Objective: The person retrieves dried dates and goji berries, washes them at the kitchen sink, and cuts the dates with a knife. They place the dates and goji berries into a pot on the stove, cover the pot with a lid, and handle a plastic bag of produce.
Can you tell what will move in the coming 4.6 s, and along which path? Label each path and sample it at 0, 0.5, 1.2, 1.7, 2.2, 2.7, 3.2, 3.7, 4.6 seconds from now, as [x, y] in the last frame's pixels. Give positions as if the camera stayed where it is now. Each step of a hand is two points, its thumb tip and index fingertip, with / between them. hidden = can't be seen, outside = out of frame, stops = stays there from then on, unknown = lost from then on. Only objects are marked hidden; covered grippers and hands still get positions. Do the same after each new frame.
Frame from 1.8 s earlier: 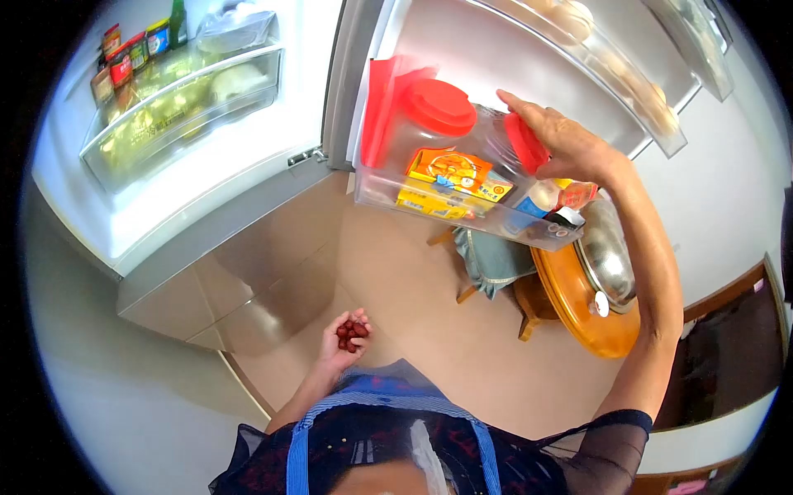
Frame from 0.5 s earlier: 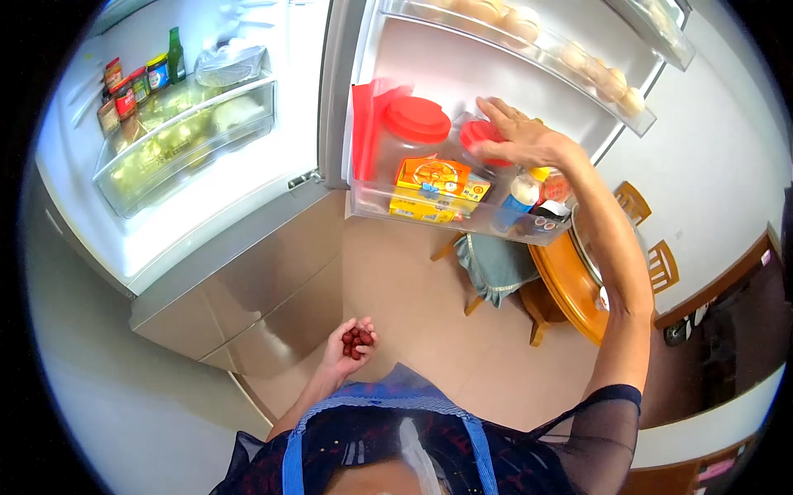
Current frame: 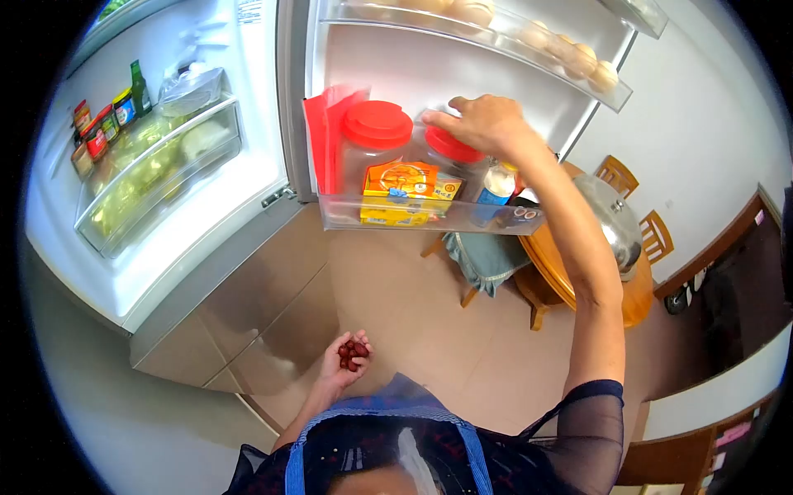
smaller clear jar with red lid: [451, 161] [451, 178] [451, 178] hidden hidden hidden hidden hidden hidden
refrigerator door: [452, 93] [452, 93] [424, 135] [305, 266] [186, 189] [186, 189] hidden hidden hidden
handful of dried red dates: [352, 354] [370, 354] [398, 380] [523, 401] [552, 361] [578, 288] [604, 253] [631, 237] [694, 292]
white bowl of goji berries: [600, 278] [600, 278] [600, 278] [600, 278] [600, 278] [599, 277] [617, 268] [644, 254] [697, 307]
left hand: [348, 333]/[359, 333] [369, 334]/[380, 336] [395, 360]/[406, 360] [514, 393]/[519, 397] [555, 349]/[556, 347] [579, 281]/[581, 282] [610, 252]/[608, 258] [639, 242]/[633, 246] [697, 297]/[694, 299]
right hand: [430, 129]/[459, 114] [503, 110]/[504, 107] [570, 190]/[560, 184] [566, 404]/[566, 381] [592, 340]/[587, 333] [605, 285]/[602, 291] [622, 279]/[622, 280] [650, 262]/[650, 267] [733, 360]/[739, 362]

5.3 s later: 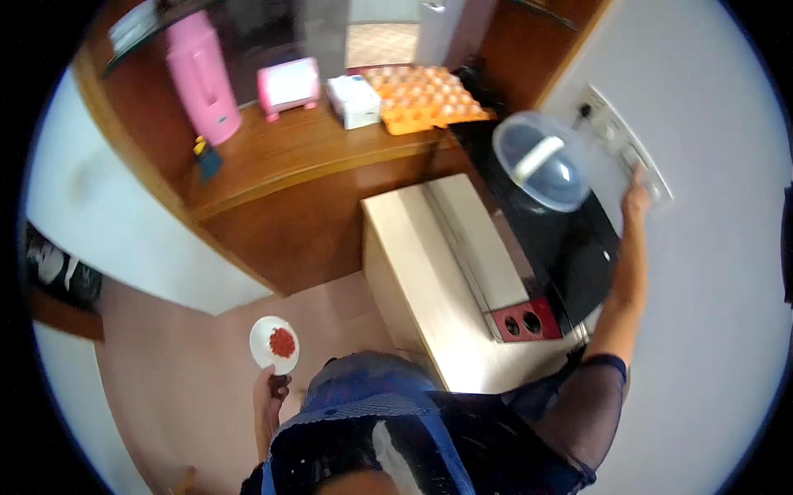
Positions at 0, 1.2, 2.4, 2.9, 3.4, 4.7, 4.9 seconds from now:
handful of dried red dates: [279, 384] hidden [196, 82] [257, 6] [327, 4] outside outside
white bowl of goji berries: [275, 345] [159, 283] [220, 41] [283, 2] outside outside outside
left hand: [271, 366]/[279, 364] [173, 313]/[182, 309] [189, 83]/[194, 80] [260, 11]/[264, 8] [329, 0]/outside outside outside
right hand: [631, 182]/[639, 164] [182, 269]/[183, 262] [232, 48]/[234, 50] [298, 14]/[302, 14] [357, 1]/[360, 3] [477, 2]/[479, 3] [483, 3]/[484, 5]

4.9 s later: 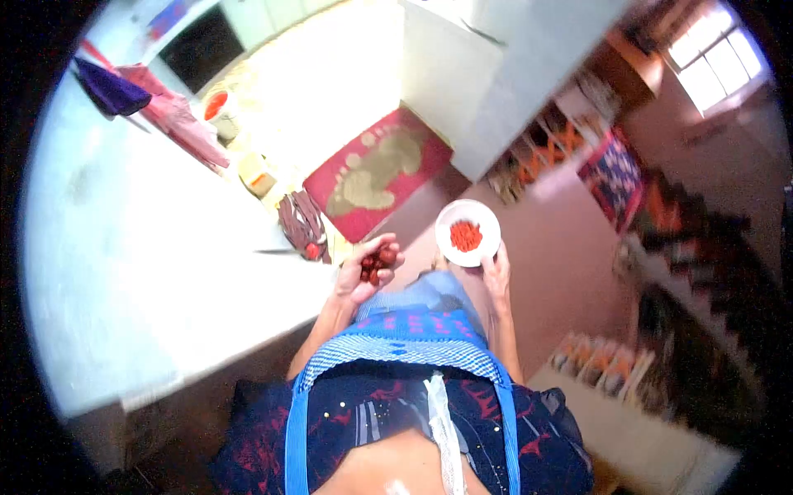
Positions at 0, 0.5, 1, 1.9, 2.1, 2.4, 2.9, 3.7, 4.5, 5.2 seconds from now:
handful of dried red dates: [377, 262] [304, 124] [281, 30] outside outside outside outside outside outside outside
white bowl of goji berries: [467, 233] [377, 74] [325, 7] outside outside outside outside outside stops
left hand: [375, 240]/[389, 238] [285, 119]/[297, 119] [271, 27]/[280, 24] outside outside outside outside outside outside outside
right hand: [483, 254]/[486, 235] [398, 80]/[390, 70] [339, 7]/[338, 7] outside outside outside outside outside outside outside

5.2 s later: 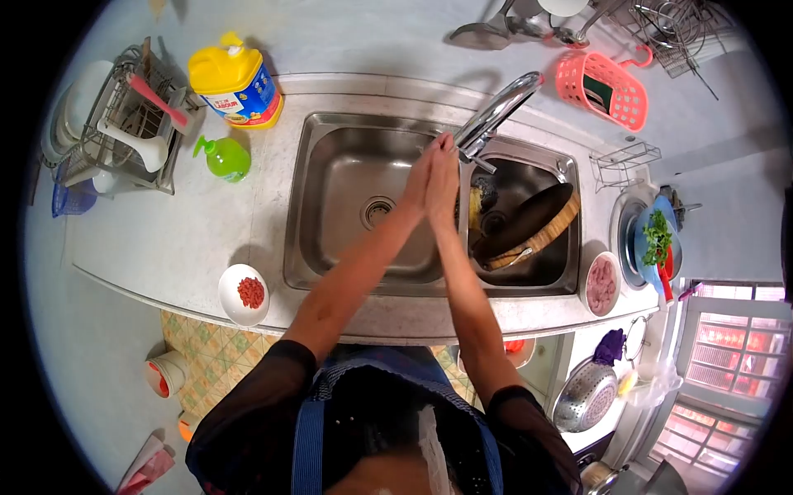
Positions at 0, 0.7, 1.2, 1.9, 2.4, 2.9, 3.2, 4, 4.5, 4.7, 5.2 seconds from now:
handful of dried red dates: [435, 171] [430, 180] [428, 184] [416, 183] [429, 191] [413, 181] [428, 188] [417, 167] [424, 182] [407, 186] [382, 207]
left hand: [435, 144]/[449, 138] [422, 159]/[432, 157] [421, 160]/[430, 160] [418, 161]/[429, 161] [400, 159]/[423, 148] [404, 146]/[426, 140] [418, 162]/[436, 158] [419, 150]/[431, 140] [416, 159]/[438, 154] [401, 167]/[419, 161] [372, 191]/[386, 182]
right hand: [439, 153]/[439, 143] [473, 160]/[482, 163] [472, 159]/[481, 165] [416, 168]/[421, 154] [445, 172]/[435, 160] [414, 169]/[409, 162] [446, 157]/[433, 158] [421, 165]/[426, 151] [419, 160]/[433, 152] [404, 167]/[412, 149] [479, 170]/[488, 160]

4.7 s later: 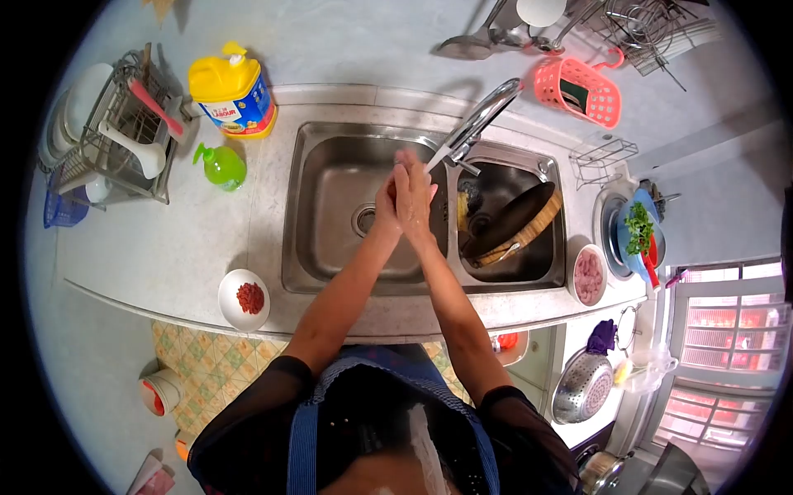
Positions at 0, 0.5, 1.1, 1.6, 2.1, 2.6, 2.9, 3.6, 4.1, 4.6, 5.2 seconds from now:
handful of dried red dates: [401, 188] [377, 210] [367, 237] [348, 238] [357, 231] [365, 260] [346, 274] [335, 276] [306, 292] [333, 293] [430, 346]
knife with wooden handle: hidden hidden hidden hidden [537, 36] [388, 256] [376, 260] [348, 270] [317, 279] [349, 288] [442, 343]
left hand: [394, 171]/[411, 164] [367, 194]/[380, 185] [364, 217]/[373, 214] [333, 207]/[358, 210] [343, 204]/[367, 203] [359, 234]/[381, 233] [339, 272]/[364, 254] [322, 251]/[342, 243] [291, 270]/[310, 258] [323, 269]/[342, 265] [440, 321]/[452, 326]
right hand: [399, 169]/[406, 153] [466, 172]/[474, 162] [540, 109]/[543, 107] unknown

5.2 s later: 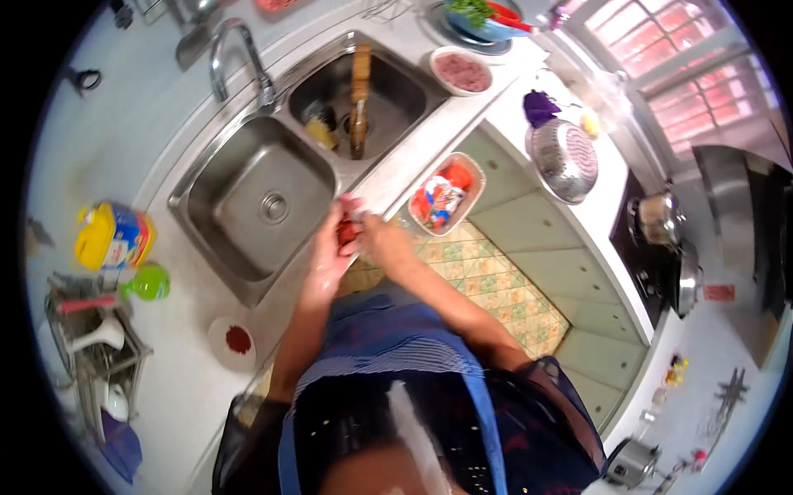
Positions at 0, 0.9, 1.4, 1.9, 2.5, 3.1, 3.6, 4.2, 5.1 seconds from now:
handful of dried red dates: [348, 230] [483, 174] [545, 163] [619, 196] [627, 188] [626, 176] [625, 183] [576, 156] [492, 126]
knife with wooden handle: [363, 220] [500, 155] [548, 152] [624, 211] [632, 199] [631, 190] [638, 193] [585, 149] [583, 129]
steel pot lid: [670, 219] [670, 219] [670, 219] [670, 219] [673, 219] [620, 205] [613, 213] stops
left hand: [332, 204]/[348, 199] [479, 154]/[490, 147] [550, 146]/[549, 145] [621, 183]/[623, 183] [628, 175]/[630, 175] [628, 166]/[631, 168] [629, 174]/[629, 176] [576, 142]/[575, 142] [474, 105]/[488, 105]
right hand: [362, 232]/[366, 224] [507, 180]/[509, 168] [547, 182]/[555, 174] [646, 207]/[641, 198] [684, 214]/[686, 211] [628, 204]/[634, 198] [640, 197]/[636, 186] [586, 146]/[579, 154] [586, 116]/[572, 118]

